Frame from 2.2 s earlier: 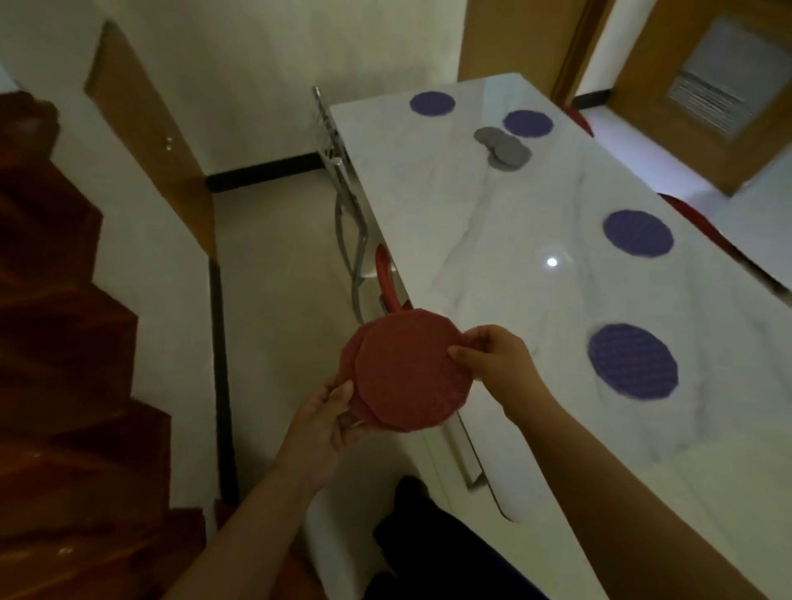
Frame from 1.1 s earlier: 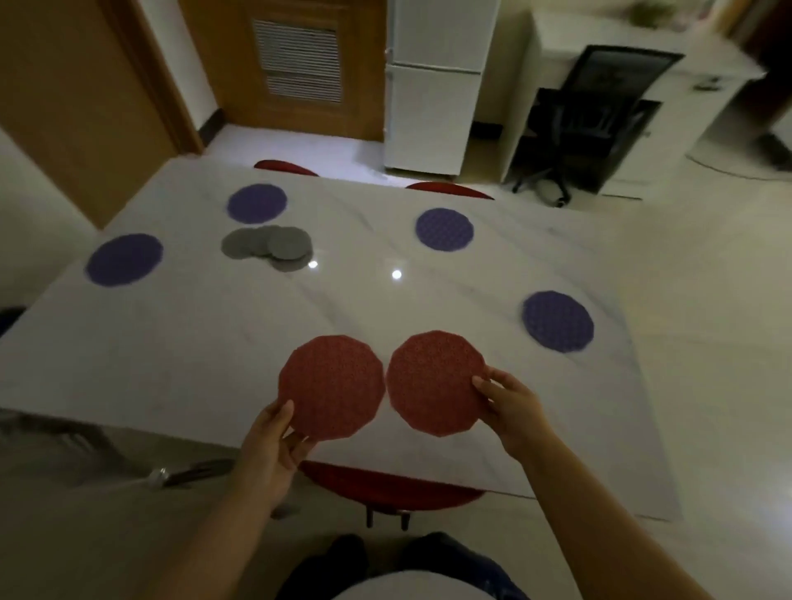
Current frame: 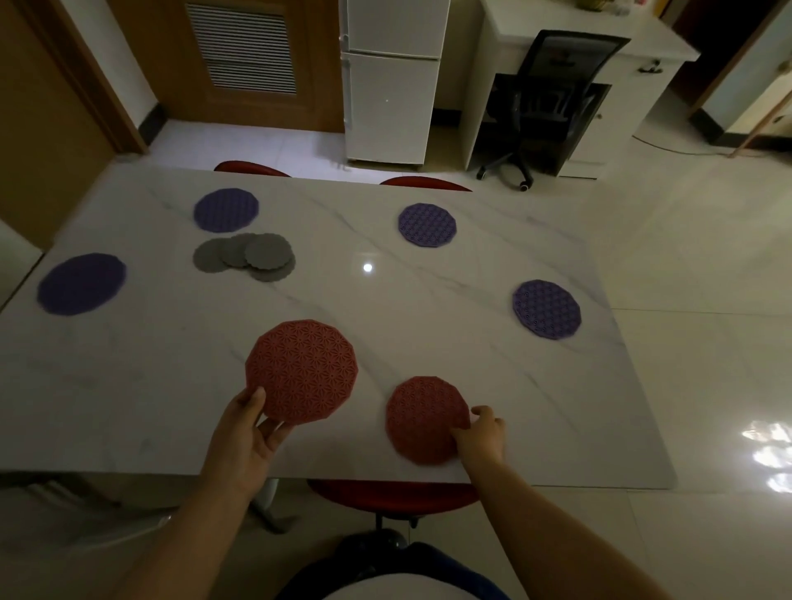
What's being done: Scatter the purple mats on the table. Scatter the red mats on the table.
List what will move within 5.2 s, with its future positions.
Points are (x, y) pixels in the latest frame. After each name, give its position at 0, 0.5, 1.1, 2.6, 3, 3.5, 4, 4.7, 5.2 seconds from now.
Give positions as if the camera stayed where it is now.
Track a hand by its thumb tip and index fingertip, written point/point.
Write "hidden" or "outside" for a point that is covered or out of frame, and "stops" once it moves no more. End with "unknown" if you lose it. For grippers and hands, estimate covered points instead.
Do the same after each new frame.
red polygonal mat: (427, 419) (448, 409) stops
red polygonal mat: (302, 371) (288, 387) (176, 389) (160, 414) (167, 414) stops
gray scalloped mat: (236, 250) (236, 250) (236, 250) (236, 250) (236, 250) (236, 250) (236, 250) (197, 289) (184, 293)
gray scalloped mat: (267, 251) (267, 251) (267, 251) (267, 251) (267, 251) (267, 251) (263, 250) (242, 249) (231, 243)
left hand: (261, 387)/(269, 377) (244, 410)/(247, 396) (108, 390)/(111, 373) (108, 423)/(119, 398) (149, 333)/(146, 318) (204, 257)/(198, 250) (222, 261)/(217, 257) (179, 294)/(182, 285) (165, 297)/(169, 288)
right hand: (456, 428)/(472, 413) (360, 373)/(355, 362) (214, 389)/(223, 380) (179, 416)/(208, 398) (256, 333)/(273, 328) (278, 260)/(300, 253) (271, 252)/(285, 239) (253, 248)/(277, 240) (246, 240)/(249, 236)

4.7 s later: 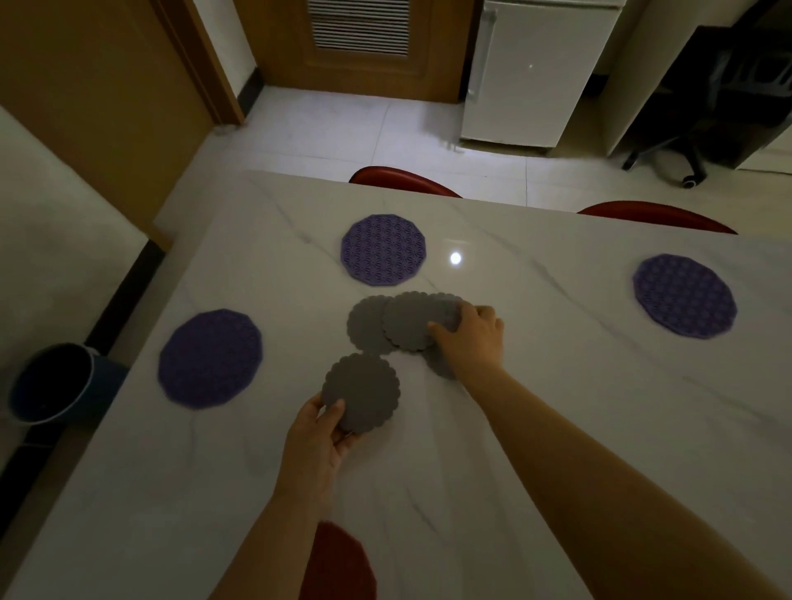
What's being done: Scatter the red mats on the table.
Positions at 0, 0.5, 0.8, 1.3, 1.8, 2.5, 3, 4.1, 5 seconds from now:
gray scalloped mat: (361, 391) (347, 402) (337, 428) hidden hidden hidden hidden hidden hidden
gray scalloped mat: (412, 320) (411, 324) (404, 388) (366, 451) (364, 450) (377, 418) (373, 429) hidden hidden
gray scalloped mat: (438, 362) (438, 362) (438, 362) (438, 362) (438, 362) (452, 351) (421, 426) (368, 428) (369, 405)
left hand: (340, 403)/(341, 385) (325, 413)/(328, 394) (311, 446)/(318, 422) (327, 477)/(339, 444) (332, 473)/(345, 440) (352, 440)/(355, 411) (375, 446)/(379, 418) (347, 453)/(349, 419) (351, 427)/(350, 399)
right hand: (432, 323)/(457, 306) (432, 321)/(435, 312) (434, 386)/(440, 380) (392, 438)/(397, 423) (392, 440)/(394, 424) (467, 353)/(485, 339) (453, 415)/(454, 412) (450, 342)/(464, 326) (486, 319)/(491, 305)

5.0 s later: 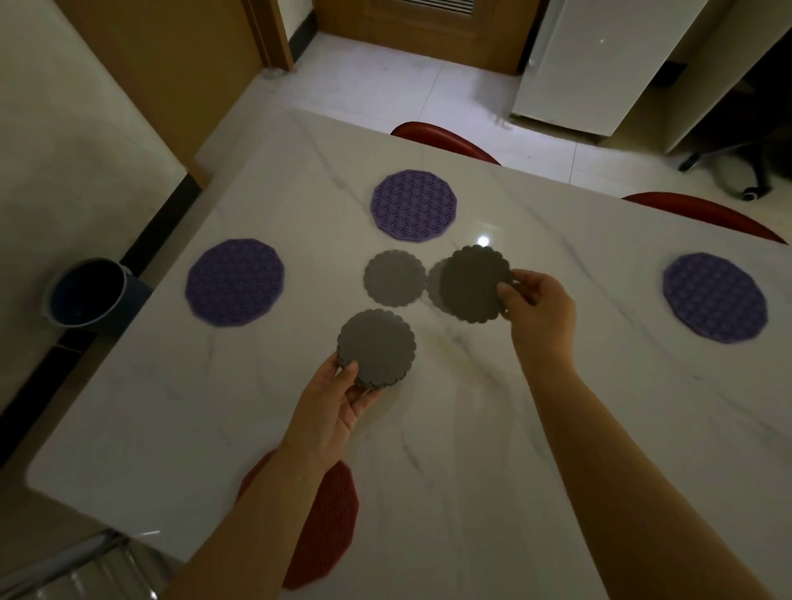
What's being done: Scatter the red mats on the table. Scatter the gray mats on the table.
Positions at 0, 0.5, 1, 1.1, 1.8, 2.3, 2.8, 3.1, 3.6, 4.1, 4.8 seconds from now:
gray scalloped mat: (475, 283) (389, 358) (375, 360) (369, 356) (352, 355) (351, 355) hidden hidden hidden hidden hidden
gray scalloped mat: (394, 278) (394, 278) (394, 278) (394, 278) (394, 278) (397, 349) (403, 371) (391, 368) (371, 367) (363, 382) hidden
gray scalloped mat: (437, 285) (437, 285) (437, 285) (437, 285) (437, 285) (437, 285) (437, 285) (437, 285) (450, 287) (448, 337) (335, 542)
left hand: (357, 362)/(360, 339) (356, 369)/(369, 348) (352, 378)/(358, 356) (346, 374)/(348, 354) (329, 377)/(330, 352) (355, 376)/(359, 353) (374, 385)/(380, 364) (366, 389)/(368, 364) (343, 390)/(346, 363) (334, 406)/(338, 378) (304, 528)/(335, 478)
right hand: (504, 282)/(511, 270) (421, 351)/(429, 339) (403, 352)/(412, 340) (396, 348)/(405, 333) (396, 289)/(420, 250) (424, 336)/(420, 329) (429, 354)/(432, 341) (419, 345)/(428, 328) (446, 297)/(493, 273) (471, 338)/(480, 334) (387, 508)/(417, 462)

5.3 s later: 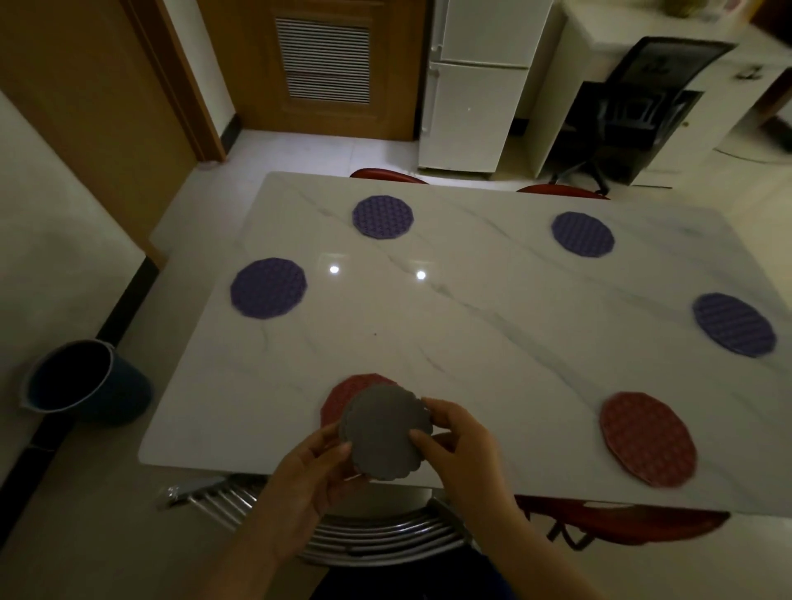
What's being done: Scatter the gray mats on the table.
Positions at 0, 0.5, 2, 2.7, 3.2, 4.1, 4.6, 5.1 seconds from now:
gray scalloped mat: hidden hidden hidden hidden (723, 419) outside outside outside
gray scalloped mat: hidden (330, 415) (462, 394) (780, 467) (779, 444) (736, 461) stops
gray scalloped mat: (385, 430) (385, 409) (454, 435) stops
left hand: (351, 452)/(360, 428) (315, 439)/(322, 414) (437, 407)/(437, 385) (777, 480)/(744, 456) (709, 429)/(675, 411) (784, 409)/(755, 397) outside outside
right hand: (411, 430)/(418, 401) (417, 404)/(425, 400) (507, 403)/(507, 371) outside outside outside outside outside

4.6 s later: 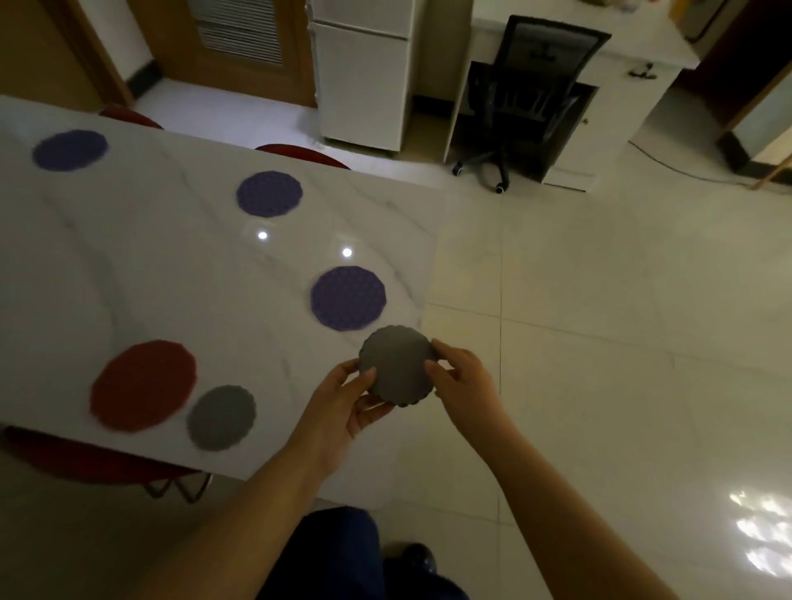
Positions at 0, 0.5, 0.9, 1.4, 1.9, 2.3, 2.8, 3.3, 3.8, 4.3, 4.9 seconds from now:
gray scalloped mat: hidden hidden hidden hidden hidden hidden hidden hidden hidden (263, 132) (285, 139)
gray scalloped mat: hidden hidden (391, 239) (349, 253) (374, 293) (364, 290) (360, 216) (385, 120) (319, 98) (222, 98) (210, 166)
gray scalloped mat: (397, 365) (438, 301) (432, 215) (396, 213) (374, 240) stops
left hand: (375, 373)/(375, 359) (419, 307)/(411, 303) (391, 244)/(387, 244) (348, 269)/(339, 271) (383, 307)/(370, 311) (372, 304)/(362, 306) (360, 228)/(354, 230) (386, 130)/(377, 142) (323, 110)/(315, 121) (279, 139)/(278, 137) (300, 132)/(298, 127)
right hand: (426, 360)/(431, 337) (461, 288)/(466, 284) (445, 205)/(449, 200) (398, 197)/(391, 195) (373, 222)/(365, 222) (374, 227)/(361, 227) (374, 183)/(366, 182) (385, 102)/(369, 106) (308, 82)/(310, 77) (210, 94)/(208, 87) (193, 156)/(190, 167)

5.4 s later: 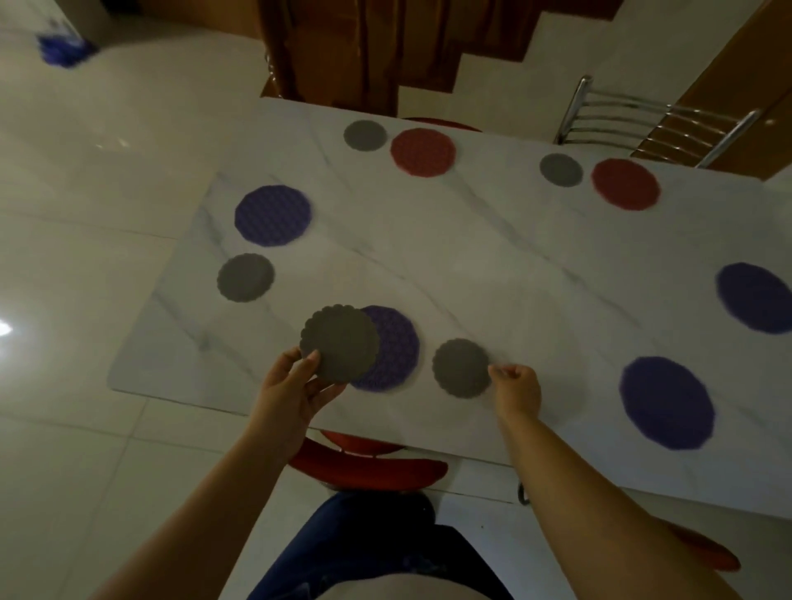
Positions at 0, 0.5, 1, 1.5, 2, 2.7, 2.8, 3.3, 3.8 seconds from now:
gray scalloped mat: hidden hidden hidden (726, 426) (694, 388) (724, 380) (734, 376) outside (781, 245)
gray scalloped mat: (339, 343) (500, 367) (719, 481) outside (760, 430) (750, 431) stops
left hand: (314, 354)/(318, 350) (478, 367)/(480, 363) (700, 487)/(695, 485) (696, 432)/(702, 436) (667, 390)/(674, 394) (698, 382)/(704, 385) (706, 377)/(713, 380) (761, 308)/(770, 300) (701, 283)/(718, 282)
right hand: (492, 367)/(500, 371) (549, 374)/(539, 356) (776, 495)/(773, 453) outside outside outside/(789, 406) outside outside outside

